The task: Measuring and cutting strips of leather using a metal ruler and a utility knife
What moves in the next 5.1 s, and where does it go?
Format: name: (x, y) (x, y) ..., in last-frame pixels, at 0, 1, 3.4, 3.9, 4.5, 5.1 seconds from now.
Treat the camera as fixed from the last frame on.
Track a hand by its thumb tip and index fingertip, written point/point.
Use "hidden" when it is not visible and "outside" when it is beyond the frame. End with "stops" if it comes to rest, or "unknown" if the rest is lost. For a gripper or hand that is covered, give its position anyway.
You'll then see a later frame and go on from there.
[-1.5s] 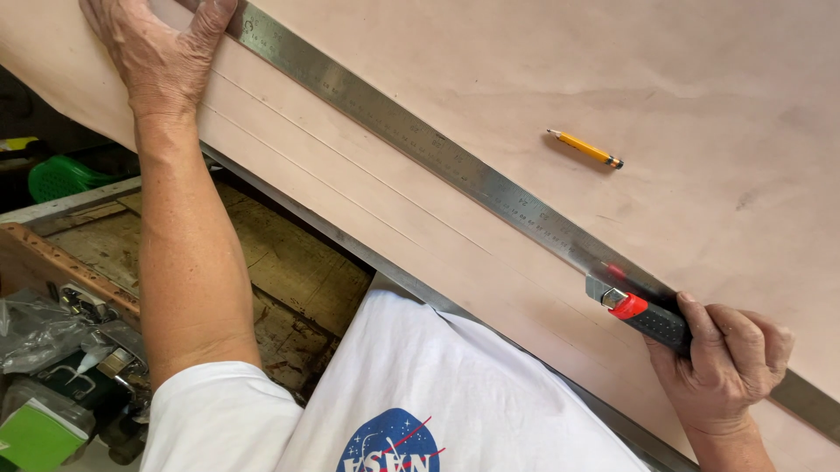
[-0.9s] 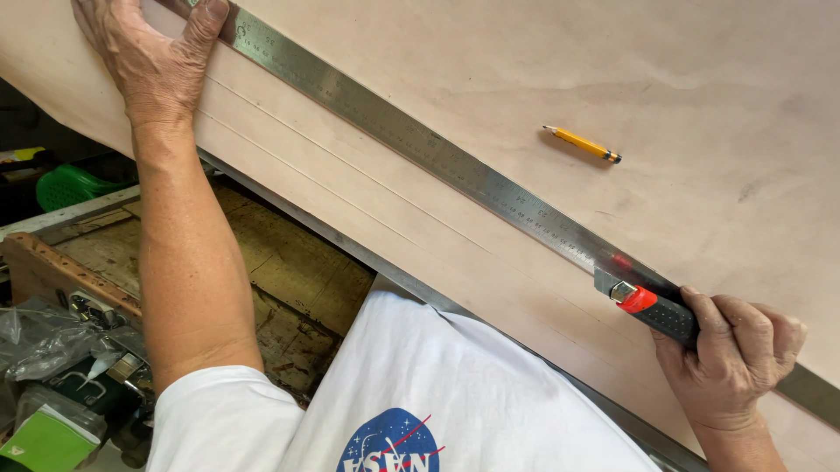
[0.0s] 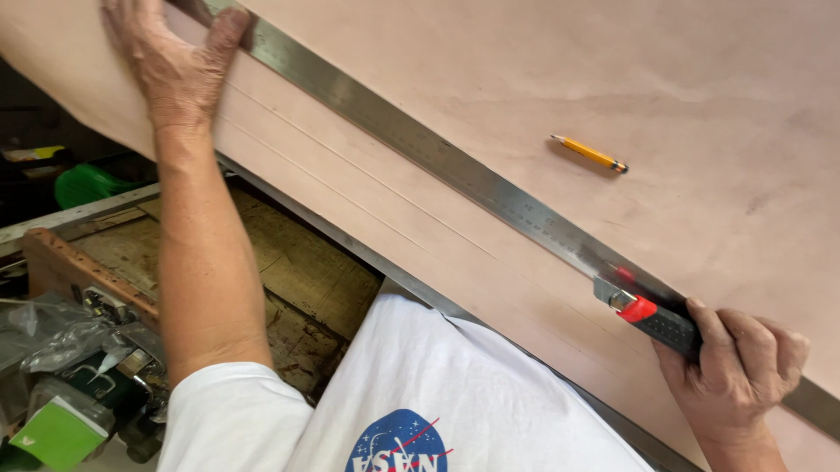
red and black utility knife: (651, 317) (659, 306) (244, 38) (396, 145) (561, 233) (239, 3)
long metal ruler: (501, 197) (480, 178) (502, 203) (541, 240) (552, 225) (493, 198)
left hand: (247, 22)/outside (375, 132)/(286, 53) (445, 149)/(312, 52) (451, 151)/(311, 54) (453, 144)/(330, 78) (448, 153)/(306, 56)
right hand: (657, 317)/(694, 305) (672, 295)/(700, 294) (286, 39)/(258, 36) (456, 179)/(395, 135) (623, 281)/(573, 232) outside/(263, 3)

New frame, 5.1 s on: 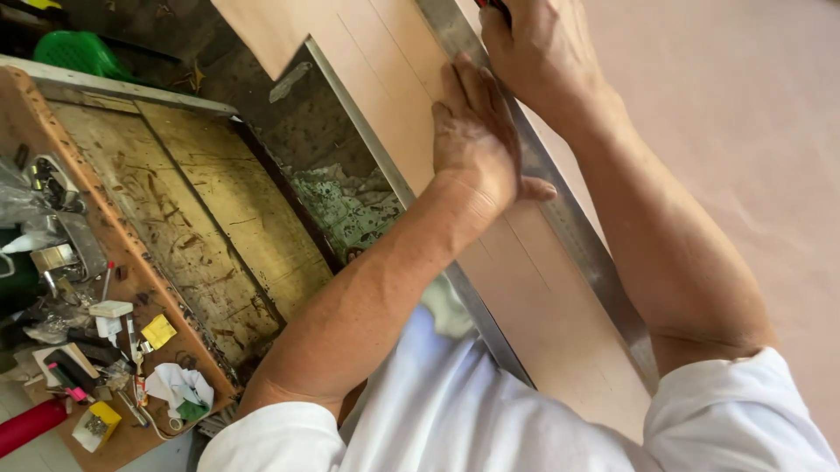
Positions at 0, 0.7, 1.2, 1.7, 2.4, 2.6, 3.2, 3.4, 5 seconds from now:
red and black utility knife: (491, 5) (506, 54) (517, 90) (622, 259) (531, 45) hidden hidden hidden (490, 14)
long metal ruler: (584, 249) (580, 255) (595, 268) (598, 281) (589, 257) (580, 251) (582, 256) (584, 257) (583, 250)
left hand: (557, 197)/(487, 68) (557, 195)/(483, 65) (552, 196)/(487, 66) (556, 194)/(481, 88) (554, 199)/(483, 67) (550, 194)/(479, 67) (552, 194)/(477, 64) (554, 193)/(479, 66) (553, 192)/(481, 70)

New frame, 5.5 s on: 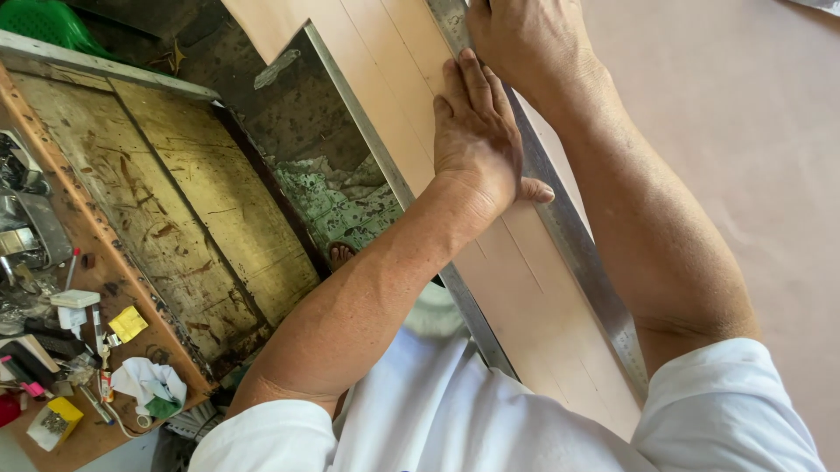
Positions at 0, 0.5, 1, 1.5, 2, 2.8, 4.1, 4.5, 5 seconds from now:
red and black utility knife: (525, 65) (547, 119) (569, 172) (637, 300) (695, 360) (698, 410) (596, 213) (601, 197) (601, 200)
long metal ruler: (581, 256) (584, 257) (595, 279) (602, 296) (595, 181) stops
large tan leather sheet: (696, 170) (696, 170) (696, 170) (696, 170) (696, 170) (696, 170) (457, 53) (494, 75) (531, 88)
left hand: (551, 198)/(487, 64) (556, 196)/(489, 63) (551, 203)/(488, 61) (548, 197)/(483, 92) (539, 216)/(505, 100) (438, 115)/(424, 40) (331, 23)/(321, 31) (354, 62)/(344, 56) (365, 59)/(338, 70)

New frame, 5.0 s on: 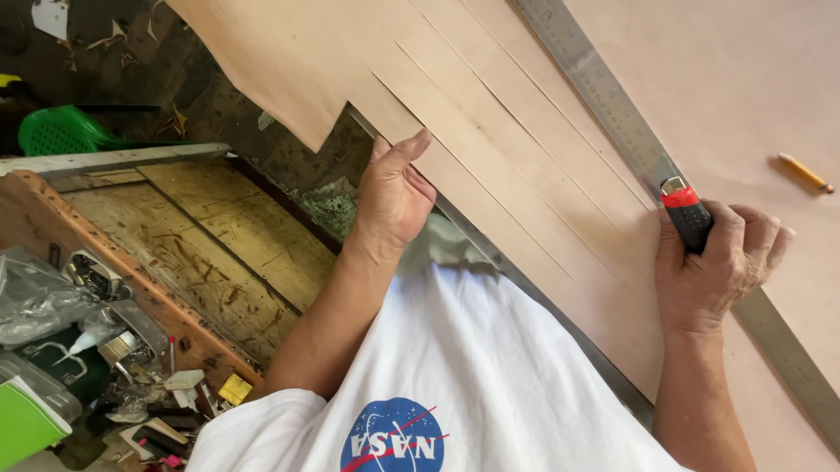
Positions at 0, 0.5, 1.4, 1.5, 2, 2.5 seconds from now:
red and black utility knife: (685, 214) (820, 183) (824, 120) (817, 120) (541, 80) (539, 41)
large tan leather sheet: (623, 164) (710, 161) (656, 139) (654, 141) (668, 134) (677, 123)
left hand: (421, 140)/(379, 136) (410, 111)/(433, 78) (386, 111)/(421, 76) (399, 113)/(428, 88) (400, 106)/(425, 100) (387, 100)/(419, 82)
right hand: (676, 200)/(700, 207) (811, 166)/(832, 174) (809, 105)/(830, 119) (804, 102)/(821, 123) (524, 103)/(553, 100) (518, 92)/(561, 83)

